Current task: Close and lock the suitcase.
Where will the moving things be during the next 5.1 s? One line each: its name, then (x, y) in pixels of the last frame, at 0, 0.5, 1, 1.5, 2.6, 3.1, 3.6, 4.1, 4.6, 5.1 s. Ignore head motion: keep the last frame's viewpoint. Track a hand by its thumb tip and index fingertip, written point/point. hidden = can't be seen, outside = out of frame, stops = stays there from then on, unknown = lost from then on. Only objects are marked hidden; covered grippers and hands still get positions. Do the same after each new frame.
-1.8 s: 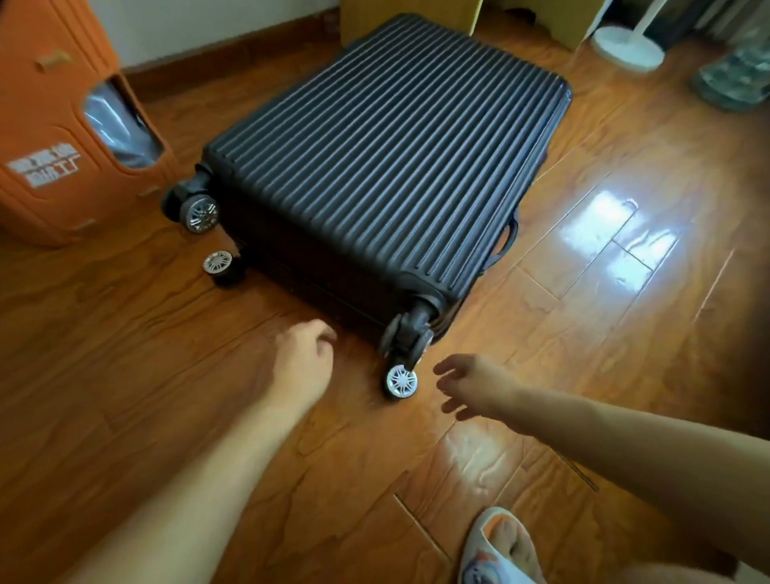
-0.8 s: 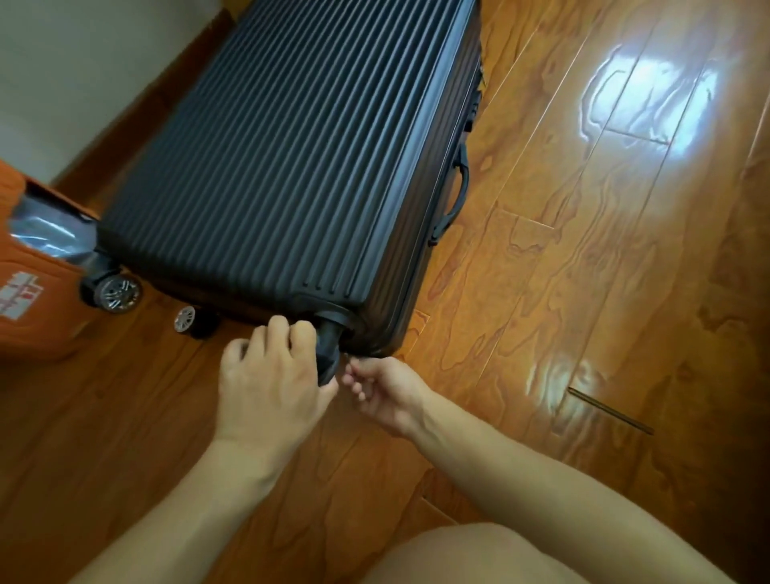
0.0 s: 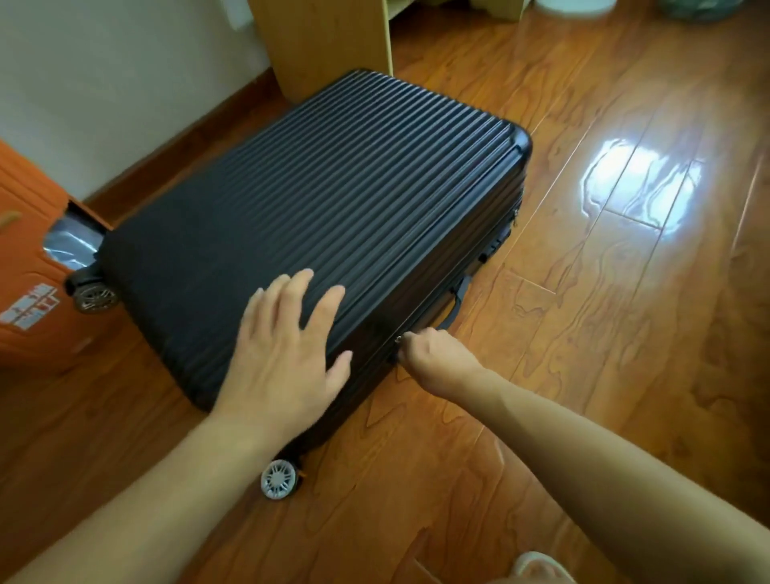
black ribbed hard-shell suitcase: (315, 247) (315, 252) (316, 255) (303, 264) (268, 226) (284, 166) (294, 160) (260, 187) (233, 180) (242, 181)
left hand: (348, 352)/(325, 282) (375, 336)/(351, 253) (367, 348)/(343, 271) (330, 327)/(322, 259) (153, 137)/(166, 73) (321, 128)/(335, 117) (310, 125)/(337, 113) (349, 126)/(362, 111) (351, 101)/(369, 109) (367, 122)/(370, 134)
right hand: (400, 345)/(409, 355) (472, 283)/(467, 283) (516, 249)/(513, 248) (435, 301)/(427, 294) (472, 142)/(449, 97) (485, 81)/(480, 73) (469, 70)/(479, 73) (420, 101)/(416, 98) (412, 127)/(395, 131) (407, 139)/(395, 143)

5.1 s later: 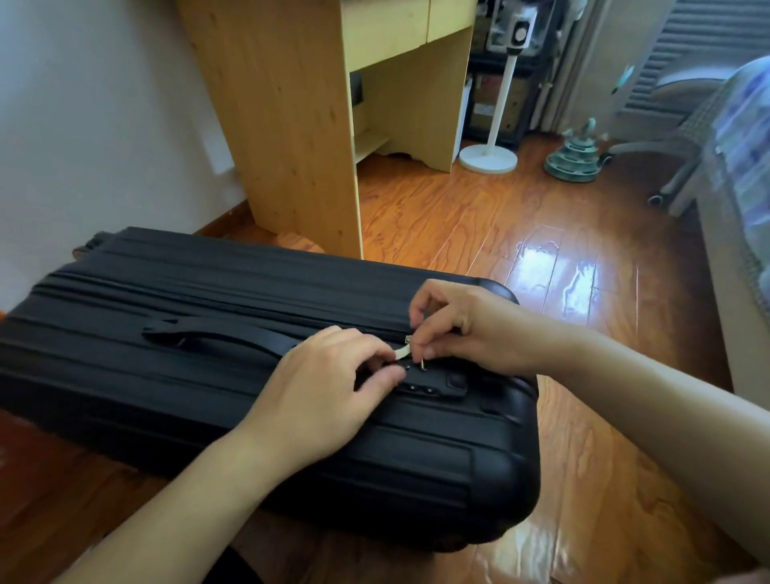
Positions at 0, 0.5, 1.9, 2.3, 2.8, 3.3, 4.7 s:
black ribbed hard-shell suitcase: (277, 376) (278, 383) (278, 388) (285, 385) (291, 384) (299, 387) (299, 380)
left hand: (400, 363)/(395, 359) (418, 346)/(401, 339) (444, 329)/(418, 351) (419, 334)/(410, 348) (426, 340)/(417, 357) (418, 328)/(420, 332) (425, 353)/(438, 358)
right hand: (419, 356)/(412, 362) (428, 353)/(418, 352) (469, 380)/(451, 371) (464, 388)/(457, 378) (452, 404)/(476, 390) (459, 395)/(478, 391) (457, 397)/(476, 393)

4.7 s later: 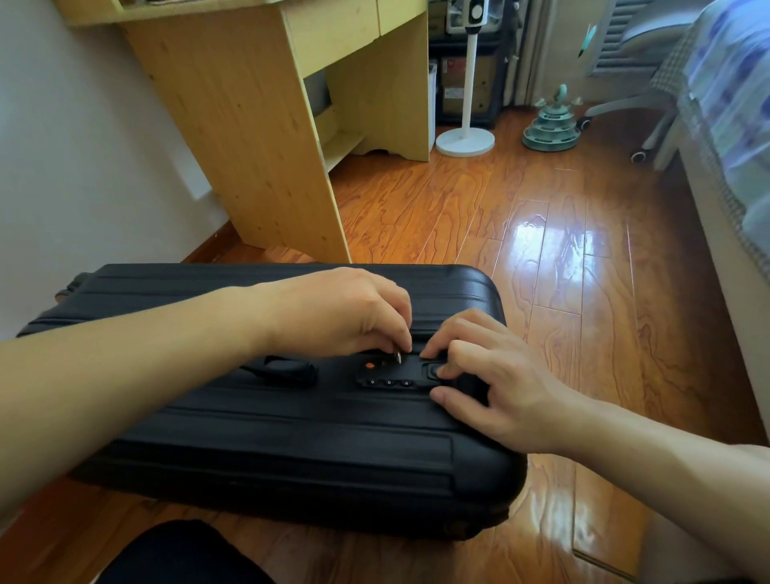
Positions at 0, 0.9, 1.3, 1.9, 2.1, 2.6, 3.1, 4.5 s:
left hand: (395, 347)/(410, 350) (393, 346)/(392, 356) (388, 349)/(398, 355) (381, 350)/(406, 344) (383, 355)/(409, 349) (381, 354)/(410, 346) (348, 348)/(402, 334) (389, 348)/(390, 357)
right hand: (432, 386)/(450, 379) (430, 387)/(448, 379) (432, 385)/(449, 381) (435, 381)/(449, 378) (434, 384)/(449, 380) (432, 377)/(439, 373) (436, 380)/(438, 351) (441, 372)/(451, 380)

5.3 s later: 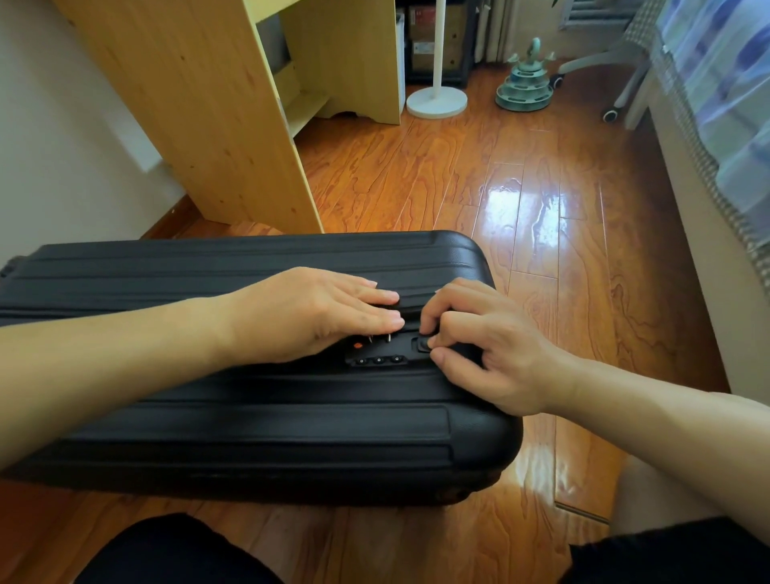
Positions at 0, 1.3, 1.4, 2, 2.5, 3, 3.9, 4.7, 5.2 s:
black ribbed hard-shell suitcase: (250, 365) (245, 374) (244, 372) (236, 380) (233, 383) (232, 383) (231, 366) outside outside
left hand: (364, 323)/(398, 315) (358, 387)/(400, 318) (360, 380)/(400, 311) (358, 365)/(394, 288) (385, 356)/(387, 287) (268, 327)/(267, 299) (206, 318)/(201, 350) unknown
right hand: (433, 342)/(439, 350) (433, 346)/(447, 358) (434, 342)/(444, 353) (440, 333)/(420, 302) (419, 348)/(422, 325) (433, 295)/(424, 297) (509, 412)/(491, 411) outside/(686, 45) outside

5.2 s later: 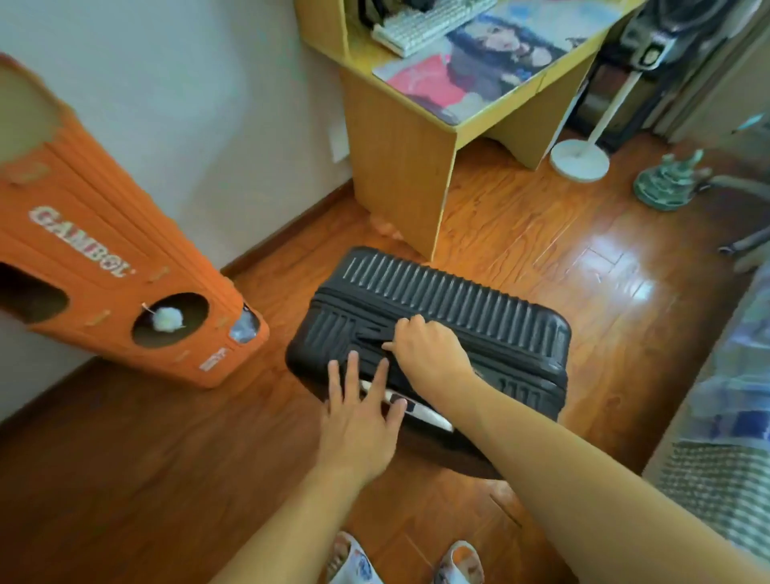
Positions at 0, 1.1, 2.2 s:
black ribbed hard-shell suitcase: (427, 361) (314, 202) (283, 109)
left hand: (403, 393)/(382, 353) (285, 238)/(260, 209) (263, 133)/(243, 112)
right hand: (386, 341)/(406, 330) (368, 196)/(383, 163) (321, 102)/(320, 76)

